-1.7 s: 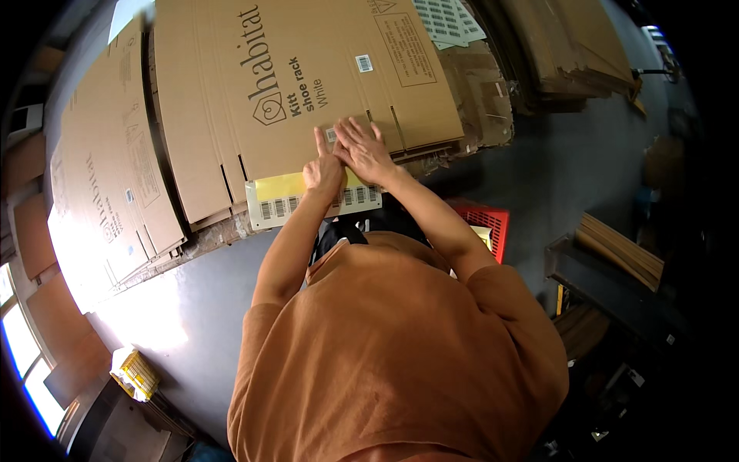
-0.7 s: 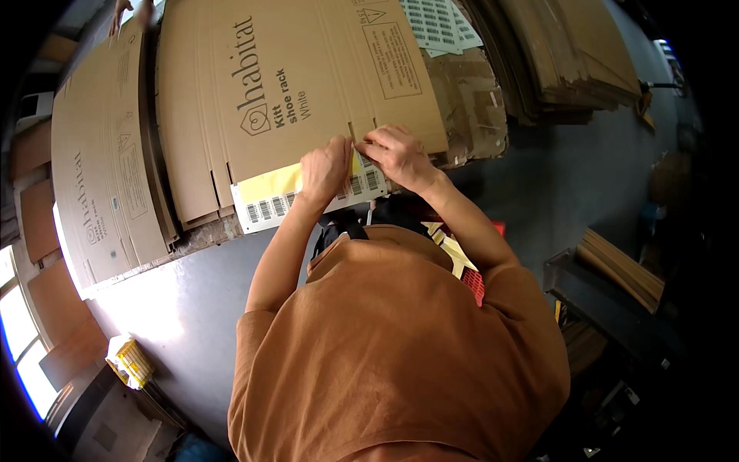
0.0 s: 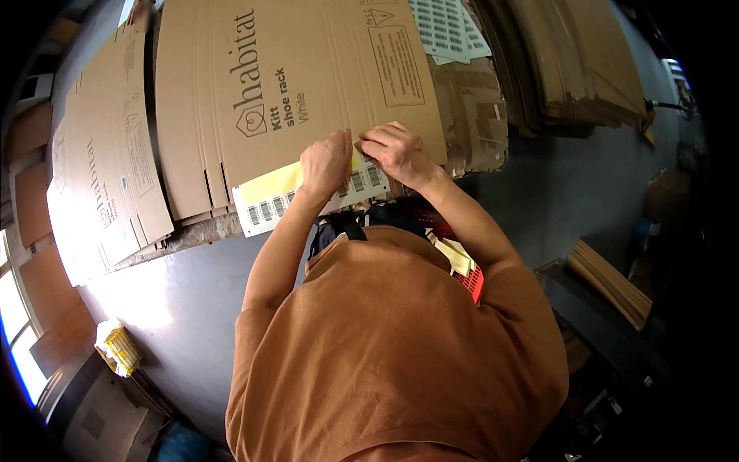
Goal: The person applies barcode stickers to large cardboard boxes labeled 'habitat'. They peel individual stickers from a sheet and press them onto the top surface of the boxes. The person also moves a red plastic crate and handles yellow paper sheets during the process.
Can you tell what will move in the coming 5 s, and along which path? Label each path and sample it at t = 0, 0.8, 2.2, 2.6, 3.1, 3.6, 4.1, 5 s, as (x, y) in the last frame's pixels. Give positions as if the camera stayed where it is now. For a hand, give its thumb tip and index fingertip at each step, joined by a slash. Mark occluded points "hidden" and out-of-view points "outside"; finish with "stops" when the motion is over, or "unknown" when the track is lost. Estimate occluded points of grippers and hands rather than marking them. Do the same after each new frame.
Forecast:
barcode sticker sheet with yellow backing: (305, 192) (305, 183) (315, 164) (310, 167) (353, 169) (364, 195) (337, 215) (347, 214)
white barcode sticker: hidden hidden hidden hidden hidden hidden (318, 193) (319, 148)
left hand: (348, 135)/(339, 149) (344, 125)/(337, 140) (363, 115)/(352, 95) (324, 112)/(314, 100) (288, 186)/(275, 151) (301, 197)/(299, 186) (315, 189)/(316, 193) (323, 176)/(317, 171)
right hand: (371, 149)/(362, 142) (368, 137)/(359, 132) (347, 72)/(350, 56) (356, 143)/(350, 112) (420, 163)/(417, 141) (425, 199)/(427, 196) (326, 197)/(327, 186) (328, 140)/(332, 140)

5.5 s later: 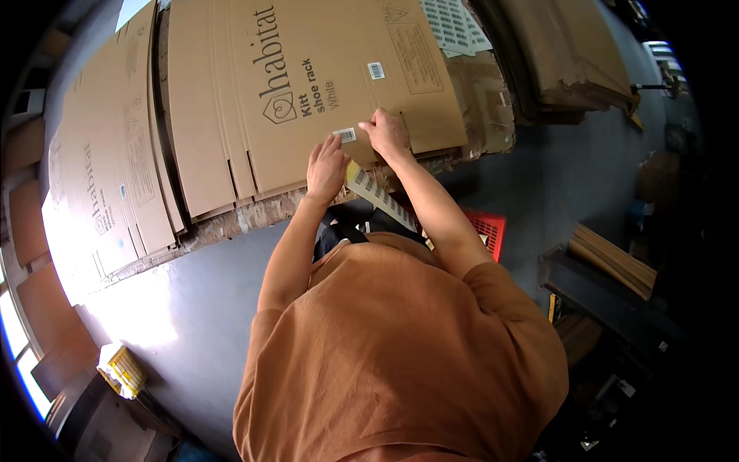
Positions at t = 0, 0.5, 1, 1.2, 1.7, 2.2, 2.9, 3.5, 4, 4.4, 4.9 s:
barcode sticker sheet with yellow backing: (379, 195) (385, 193) (392, 166) (387, 158) (402, 141) (412, 159) (412, 159) (381, 195) (366, 194) (376, 193) (395, 161)
flattened habitat cardboard box: (314, 87) (308, 72) (119, 126) (119, 126) (119, 126) (119, 126) (119, 126) (119, 126) (119, 126) (119, 126) hidden
white barcode sticker: hidden hidden hidden hidden hidden (388, 83) (378, 87) (340, 135) (328, 134) stops
left hand: (347, 159)/(342, 155) (347, 159)/(342, 161) (341, 148)/(347, 150) (363, 149)/(357, 144) (361, 128)/(354, 135) (366, 130)/(360, 133) (377, 115)/(371, 111) (344, 171)/(340, 168) (336, 162)/(330, 155) (333, 161)/(329, 158) (356, 134)/(350, 117)
right hand: (364, 125)/(377, 119) (433, 111)/(453, 101) (388, 162)/(383, 143) (389, 165)/(388, 153) (388, 128)/(388, 125) (372, 72)/(372, 73) (364, 78)/(367, 75) (350, 130)/(358, 116) (334, 129)/(343, 114) (362, 130)/(367, 118) (408, 166)/(405, 155)

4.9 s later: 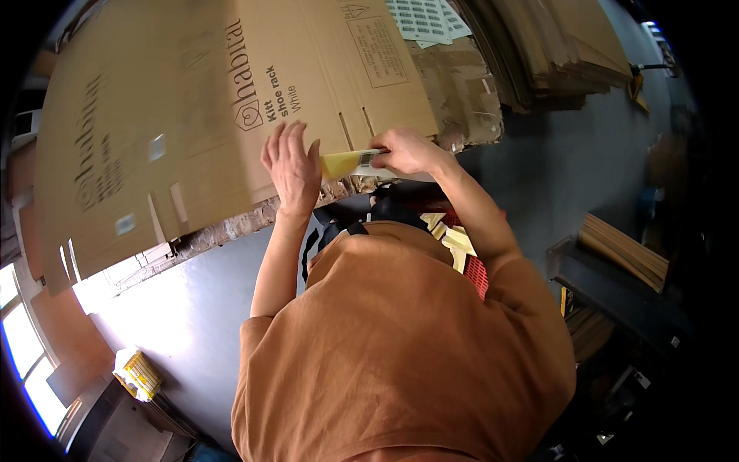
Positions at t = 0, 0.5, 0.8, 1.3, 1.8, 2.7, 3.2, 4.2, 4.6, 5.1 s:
barcode sticker sheet with yellow backing: (360, 163) (370, 157) (362, 144) (361, 127) (358, 119) (334, 182) (350, 180) (340, 173) (345, 159) (341, 130)
white barcode sticker: hidden hidden (354, 138) (340, 72) (338, 73) (341, 66) (341, 66) (341, 66) hidden hidden
white barcode sticker: hidden hidden hidden (359, 73) (352, 79) (316, 140) (319, 142) (319, 142) hidden hidden
white barcode sticker: hidden hidden hidden hidden hidden hidden hidden hidden (355, 144) (340, 73)
left hand: (317, 140)/(308, 124) (346, 133)/(341, 120) (334, 128)/(330, 123) (345, 106)/(339, 92) (352, 101)/(343, 83) (319, 163)/(311, 143) (341, 162)/(322, 138) (331, 148)/(332, 134) (334, 137)/(332, 129) (343, 107)/(339, 92)
right hand: (375, 167)/(374, 156) (371, 144)/(369, 141) (364, 128)/(363, 126) (339, 65)/(342, 66) (340, 67)/(343, 59) (322, 134)/(334, 116) (329, 99)/(340, 71) (364, 158)/(362, 151) (362, 137)/(362, 134) (338, 66)/(338, 67)

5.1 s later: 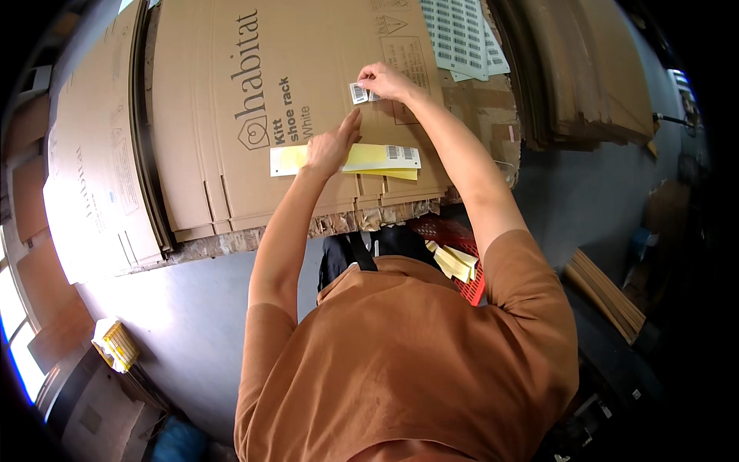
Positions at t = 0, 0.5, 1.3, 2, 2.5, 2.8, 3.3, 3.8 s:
barcode sticker sheet with yellow backing: (350, 159) (353, 150) (315, 227) (312, 218) (319, 217) (309, 211) (313, 192) (313, 162)
white barcode sticker: (375, 96) (369, 100) (319, 167) (315, 163) (320, 173) (320, 173) hidden hidden
white barcode sticker: hidden hidden hidden hidden hidden hidden (368, 170) (357, 98)
white barcode sticker: hidden hidden hidden hidden hidden hidden (384, 171) (377, 99)
left hand: (356, 135)/(354, 115) (362, 126)/(357, 103) (317, 204)/(316, 192) (324, 187)/(316, 164) (320, 190)/(315, 176) (352, 181)/(355, 167) (349, 158)/(348, 147) (354, 139)/(351, 115)
right hand: (357, 84)/(357, 83) (357, 88)/(361, 83) (330, 161)/(339, 139) (325, 158)/(334, 133) (374, 213)/(374, 197) (384, 200)/(384, 186) (379, 158)/(379, 151) (357, 86)/(358, 88)

